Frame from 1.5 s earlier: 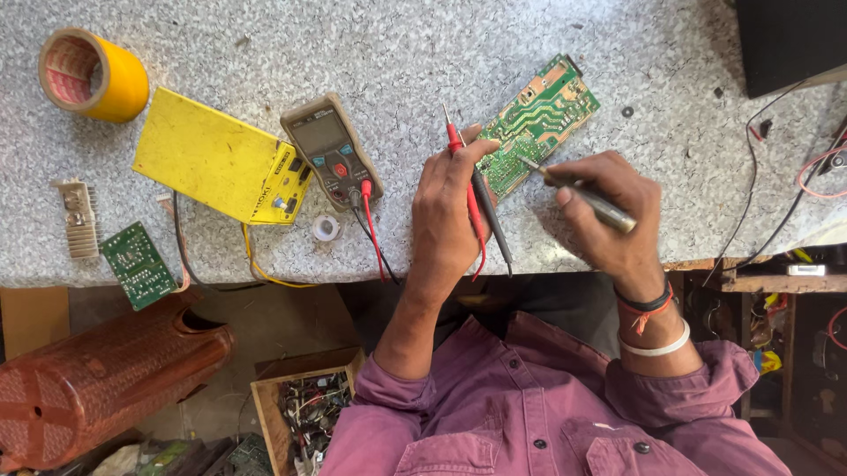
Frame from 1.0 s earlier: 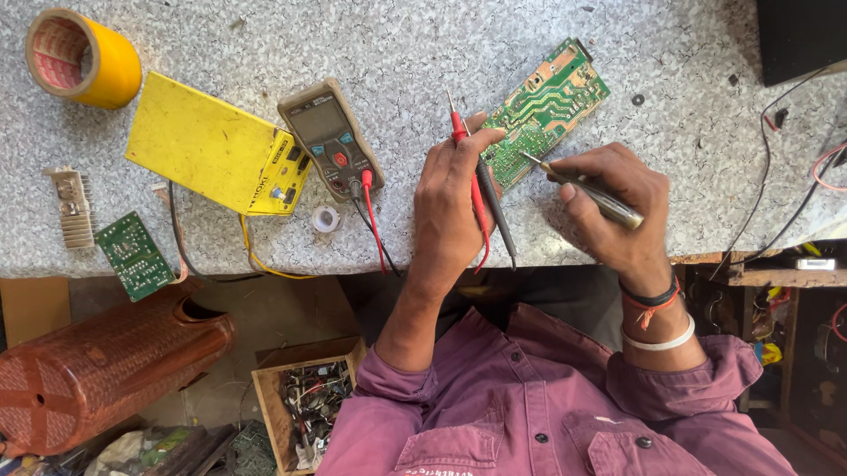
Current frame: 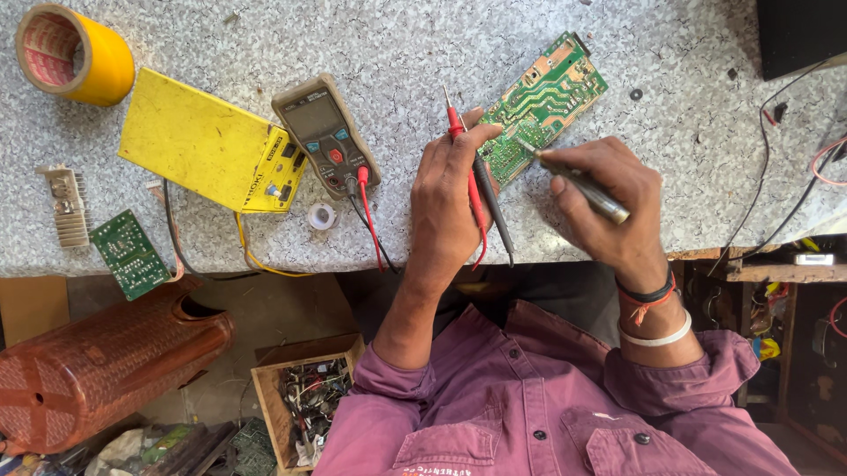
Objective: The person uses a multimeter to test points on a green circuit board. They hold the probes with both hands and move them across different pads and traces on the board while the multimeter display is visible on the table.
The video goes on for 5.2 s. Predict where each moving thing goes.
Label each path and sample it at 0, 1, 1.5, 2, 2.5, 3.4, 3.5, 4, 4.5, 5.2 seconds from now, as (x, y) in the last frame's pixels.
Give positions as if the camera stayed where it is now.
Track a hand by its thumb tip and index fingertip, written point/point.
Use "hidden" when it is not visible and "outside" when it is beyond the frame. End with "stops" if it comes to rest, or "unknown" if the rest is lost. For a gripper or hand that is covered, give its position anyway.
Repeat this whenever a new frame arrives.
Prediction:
clear-handled screwdriver: (582, 188) (586, 184) (580, 184) (568, 186) (569, 182) (571, 188) (572, 189) (557, 197) (555, 199) (563, 181)
right hand: (556, 182)/(550, 156) (558, 175)/(552, 151) (553, 177)/(549, 152) (545, 187)/(540, 158) (545, 183)/(537, 151) (545, 187)/(540, 158) (548, 184)/(541, 158) (530, 198)/(527, 171) (531, 204)/(525, 176) (538, 179)/(536, 154)

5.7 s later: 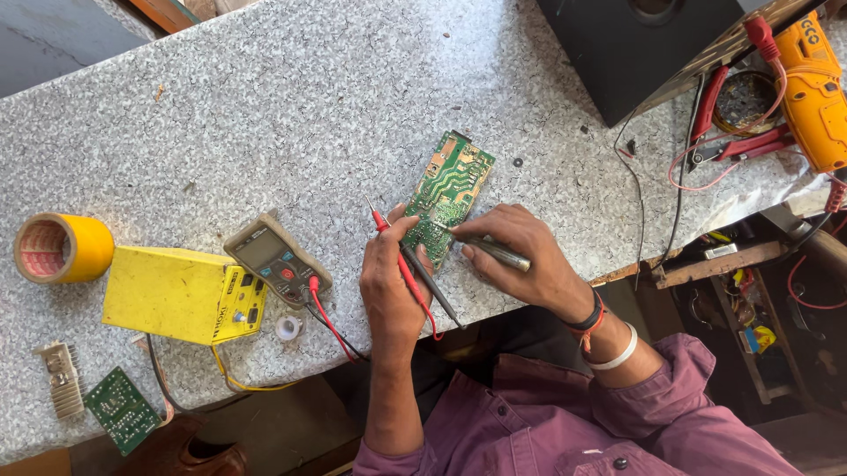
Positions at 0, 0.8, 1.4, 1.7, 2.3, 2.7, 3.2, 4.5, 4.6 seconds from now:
clear-handled screwdriver: (488, 247) (502, 241) (500, 252) (505, 253) (506, 252) (503, 242) (482, 267) (521, 250) (520, 249)
red and black multimeter probes: (409, 263) (418, 260) stops
right hand: (467, 253)/(457, 234) (480, 241)/(468, 223) (480, 257)/(469, 241) (479, 258)/(469, 239) (482, 255)/(472, 237) (477, 240)/(466, 231) (461, 268)/(453, 254) (494, 247)/(487, 238) (493, 248)/(486, 238)

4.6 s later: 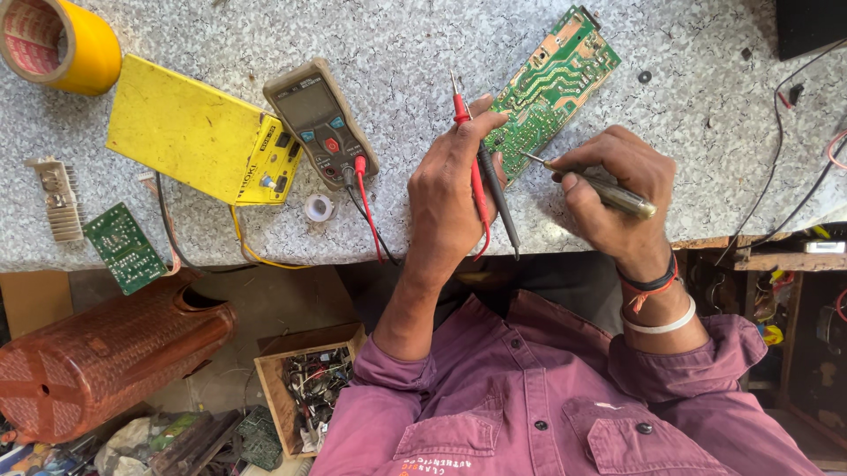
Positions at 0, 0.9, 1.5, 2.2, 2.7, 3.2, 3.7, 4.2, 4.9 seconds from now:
clear-handled screwdriver: (600, 186) (585, 198) stops
right hand: (567, 177)/(561, 164) (557, 197)/(540, 171) stops

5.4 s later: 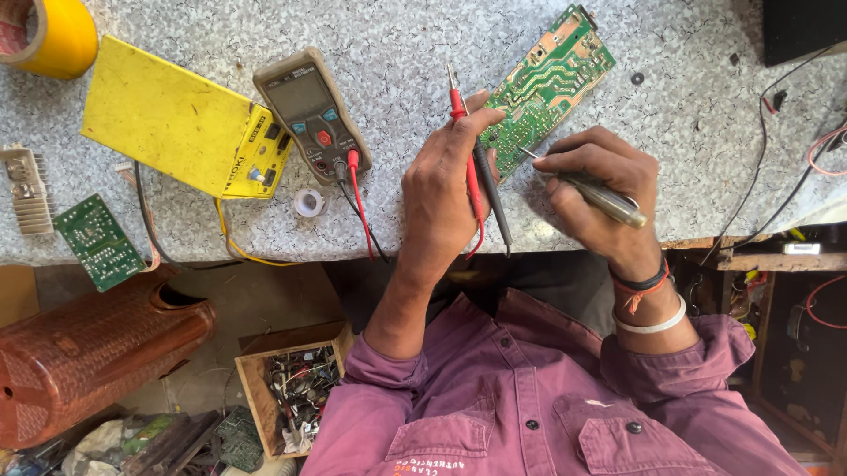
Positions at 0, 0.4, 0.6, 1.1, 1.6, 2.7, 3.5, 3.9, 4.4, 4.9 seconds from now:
clear-handled screwdriver: (592, 190) (587, 191) (589, 196) (587, 191) (590, 194) (576, 200) stops
right hand: (558, 187)/(545, 163) (555, 187)/(543, 161) (554, 190)/(543, 166) (552, 185)/(542, 162) (555, 187)/(544, 164) (544, 195)/(533, 172) (542, 196)/(534, 173) (548, 189)/(534, 168) stops

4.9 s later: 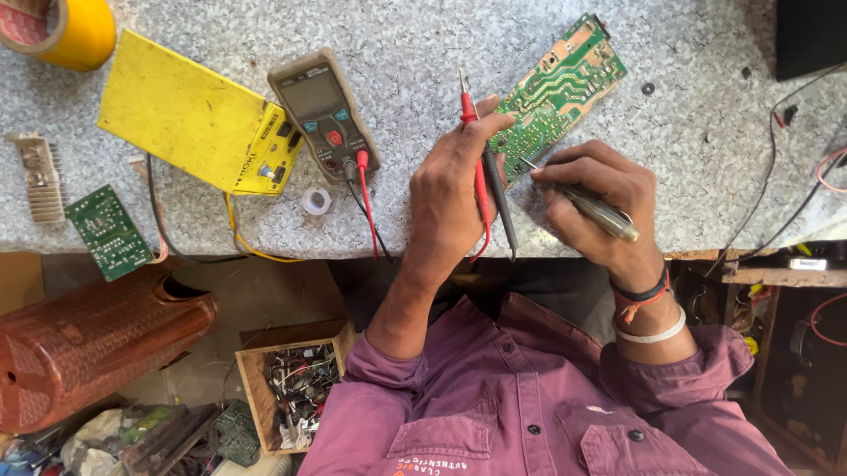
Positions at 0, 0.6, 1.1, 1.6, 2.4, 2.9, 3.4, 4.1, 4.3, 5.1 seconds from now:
long green circuit board: (556, 97) (551, 98) (554, 99) (551, 106) (548, 103) (545, 104) (548, 103) (548, 101) (549, 102) (529, 92)
clear-handled screwdriver: (585, 204) (585, 203) (590, 204) (585, 199) (576, 195) (582, 187) (588, 184) (585, 185) (584, 187) (573, 174)
left hand: (501, 154)/(505, 115) (498, 154)/(504, 116) (499, 151)/(504, 115) (495, 153)/(500, 113) (496, 148)/(498, 113) (497, 150)/(499, 113) (497, 150)/(500, 111) (498, 152)/(501, 114) (498, 150)/(501, 113) (490, 141)/(489, 106)
right hand: (555, 196)/(544, 174) (546, 187)/(539, 170) (549, 186)/(550, 165) (541, 186)/(542, 164) (541, 182)/(537, 161) (549, 172)/(547, 151) (548, 172)/(548, 151) (541, 171)/(545, 154) (537, 173)/(543, 155) (536, 163)/(540, 146)

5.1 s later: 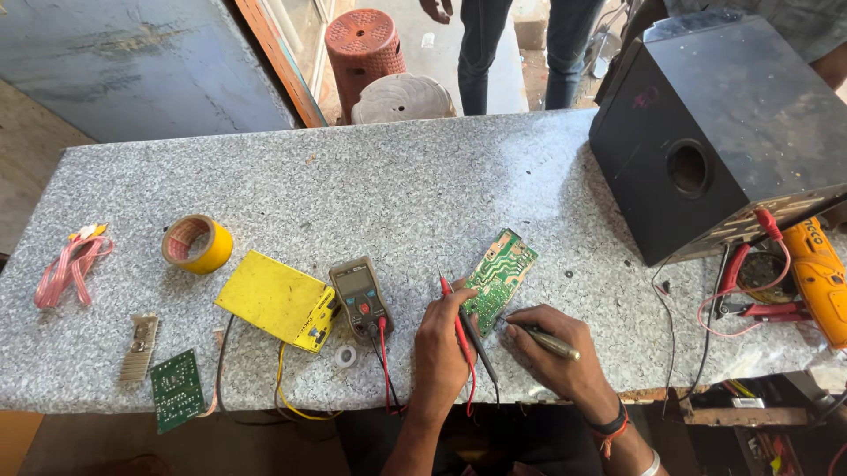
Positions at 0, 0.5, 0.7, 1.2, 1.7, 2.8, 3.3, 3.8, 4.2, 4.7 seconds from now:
clear-handled screwdriver: (543, 338) (544, 338) (544, 338) (543, 337) (542, 338) (545, 356) (541, 350) stops
left hand: (474, 314)/(470, 290) (479, 314)/(470, 290) (490, 319)/(472, 289) (490, 319)/(474, 288) (499, 325)/(474, 289) (502, 339)/(479, 299) stops

